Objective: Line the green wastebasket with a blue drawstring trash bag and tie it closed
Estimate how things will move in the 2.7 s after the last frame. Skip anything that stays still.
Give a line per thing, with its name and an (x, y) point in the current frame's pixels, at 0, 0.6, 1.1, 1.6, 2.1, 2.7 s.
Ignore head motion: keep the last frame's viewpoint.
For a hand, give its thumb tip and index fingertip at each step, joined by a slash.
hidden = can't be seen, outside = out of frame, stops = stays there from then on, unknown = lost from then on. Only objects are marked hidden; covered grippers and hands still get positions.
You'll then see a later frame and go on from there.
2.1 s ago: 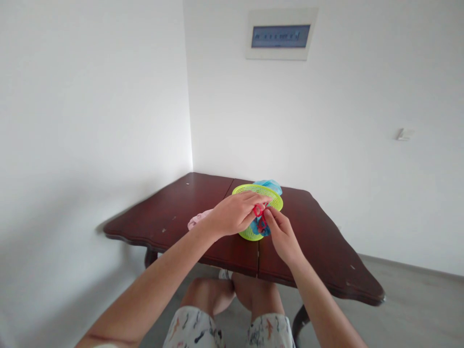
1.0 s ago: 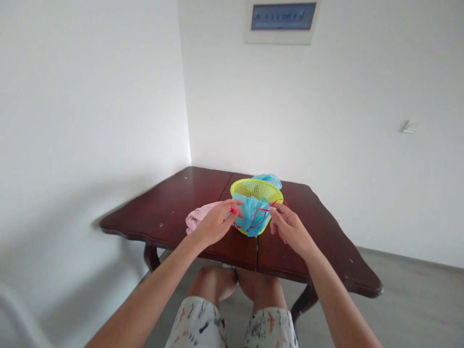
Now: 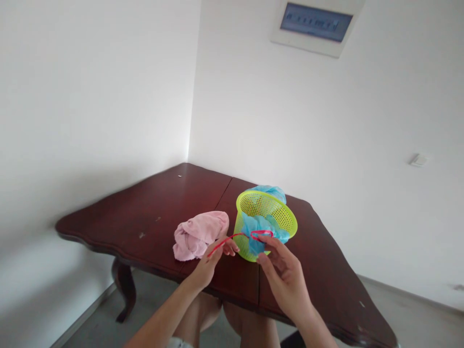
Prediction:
blue drawstring trash bag: (262, 232) (296, 187) (296, 197) (298, 220) stops
pink cloth: (199, 234) (199, 234) (199, 234) (199, 234) (210, 229) (214, 231)
left hand: (221, 246)/(235, 253) (235, 249)/(234, 259) (235, 248)/(234, 258) (232, 249)/(232, 257) (206, 245)/(208, 227) (210, 245)/(207, 229)
right hand: (260, 254)/(258, 239) (294, 184)/(310, 160) (288, 197)/(289, 186) (296, 197)/(293, 195) unknown

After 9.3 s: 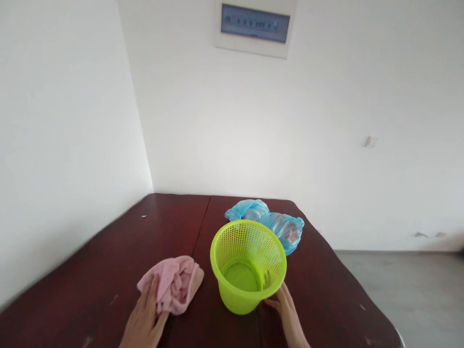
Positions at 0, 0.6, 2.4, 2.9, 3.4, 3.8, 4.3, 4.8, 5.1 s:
blue drawstring trash bag: (247, 212) (247, 212) (303, 307) (300, 316) (299, 317) (302, 334) outside outside outside
left hand: (162, 305)/(154, 278) (171, 301)/(166, 279) outside outside outside (253, 338)/outside outside (236, 326)/(237, 336) outside/(244, 339)

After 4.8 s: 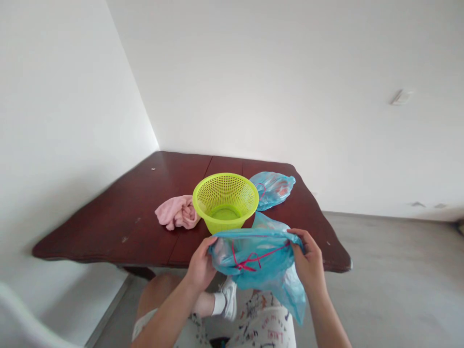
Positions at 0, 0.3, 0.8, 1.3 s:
blue drawstring trash bag: (262, 260) (271, 265) (262, 299) (255, 298)
left hand: (218, 236)/(220, 243) (225, 247)/(224, 243) (253, 255)/(252, 264) (239, 259)/(235, 258)
right hand: (289, 238)/(288, 233) (305, 237)/(299, 239) (275, 260)/(289, 269) (303, 257)/(295, 241)

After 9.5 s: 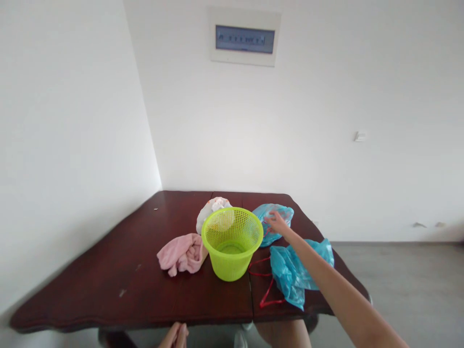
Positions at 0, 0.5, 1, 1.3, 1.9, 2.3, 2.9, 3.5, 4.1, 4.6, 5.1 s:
blue drawstring trash bag: (273, 219) (274, 219) (299, 206) outside outside outside outside outside outside outside outside
right hand: (266, 211)/(268, 213) (264, 204)/(265, 206) (343, 264)/(351, 235) outside unknown

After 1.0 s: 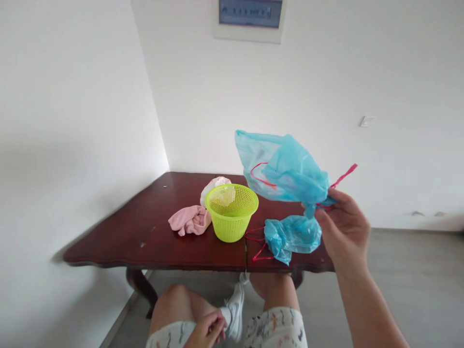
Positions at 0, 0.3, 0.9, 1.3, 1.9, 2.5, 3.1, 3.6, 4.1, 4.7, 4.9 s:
blue drawstring trash bag: (284, 170) (236, 281) outside (248, 318) (245, 341) outside outside outside outside outside outside
left hand: (229, 314)/(229, 330) (252, 332)/(253, 307) (260, 317)/(262, 300) (261, 319)/(260, 304) (254, 320)/(258, 317) (236, 305)/(226, 331) (246, 329)/(240, 332) (243, 320)/(236, 326) (211, 293)/(217, 290) (227, 307)/(231, 301) (237, 317)/(236, 314)
right hand: (311, 209)/(321, 191) (267, 341)/(265, 294) unknown

